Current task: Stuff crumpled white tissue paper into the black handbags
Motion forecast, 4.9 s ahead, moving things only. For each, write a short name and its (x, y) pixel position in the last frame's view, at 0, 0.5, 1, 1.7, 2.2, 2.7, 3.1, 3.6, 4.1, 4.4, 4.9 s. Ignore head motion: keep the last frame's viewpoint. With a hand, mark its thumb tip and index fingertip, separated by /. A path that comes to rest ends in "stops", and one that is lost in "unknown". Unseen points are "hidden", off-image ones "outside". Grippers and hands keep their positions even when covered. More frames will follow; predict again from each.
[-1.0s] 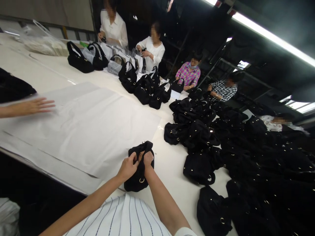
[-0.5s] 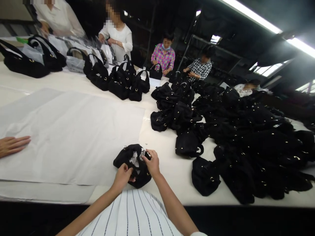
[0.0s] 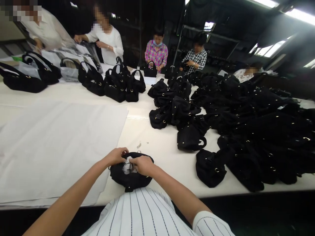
black handbag with gold rings: (131, 172) (130, 175) (134, 172) (132, 172) (138, 150) (138, 168) (139, 170) (139, 170) (142, 170) (142, 170) (138, 162)
crumpled white tissue paper: (128, 166) (128, 171) (133, 164) (137, 161) (141, 158) (140, 162) (136, 168) (141, 165) (145, 166) (145, 163) (139, 157)
left hand: (123, 157)/(127, 153) (132, 158)/(134, 160) (133, 152)/(135, 151) (136, 156)/(139, 158) (135, 150)/(139, 152) (134, 156)/(130, 158) (128, 159)/(130, 157) (132, 161)/(139, 159) (141, 157)/(144, 156) (140, 157)/(143, 155) (129, 155)/(127, 155)
right hand: (136, 166)/(130, 162) (137, 175)/(132, 168) (143, 173)/(135, 171) unknown

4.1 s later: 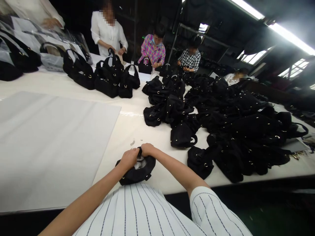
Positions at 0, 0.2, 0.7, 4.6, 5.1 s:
black handbag with gold rings: (136, 168) (136, 167) (132, 160) (145, 166) (146, 166)
crumpled white tissue paper: (139, 163) (139, 160) (133, 154) hidden hidden
left hand: (135, 154)/(138, 153) (135, 154)/(138, 153) (122, 153)/(120, 152) unknown
right hand: (144, 155)/(142, 152) (145, 153)/(141, 151) (148, 152)/(149, 150) (145, 165)/(142, 162) (143, 163)/(142, 161)

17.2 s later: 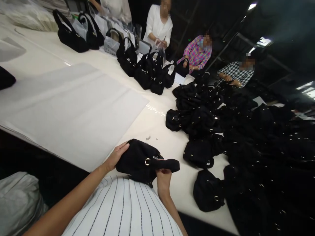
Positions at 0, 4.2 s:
black handbag with gold rings: (140, 162) (153, 164)
left hand: (130, 144)/(133, 141) (140, 149)/(138, 149)
right hand: (154, 164)/(155, 164) (154, 158)/(152, 154)

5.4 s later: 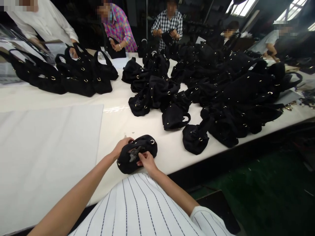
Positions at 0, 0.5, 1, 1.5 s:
black handbag with gold rings: (137, 154) (131, 155) (125, 154) (129, 154)
crumpled white tissue paper: (133, 154) (130, 151) (126, 149) hidden
left hand: (134, 146)/(134, 143) (130, 150)/(129, 148) unknown
right hand: (138, 153)/(142, 155) (131, 155)/(136, 154) (130, 148)/(129, 148) (131, 152)/(128, 153)

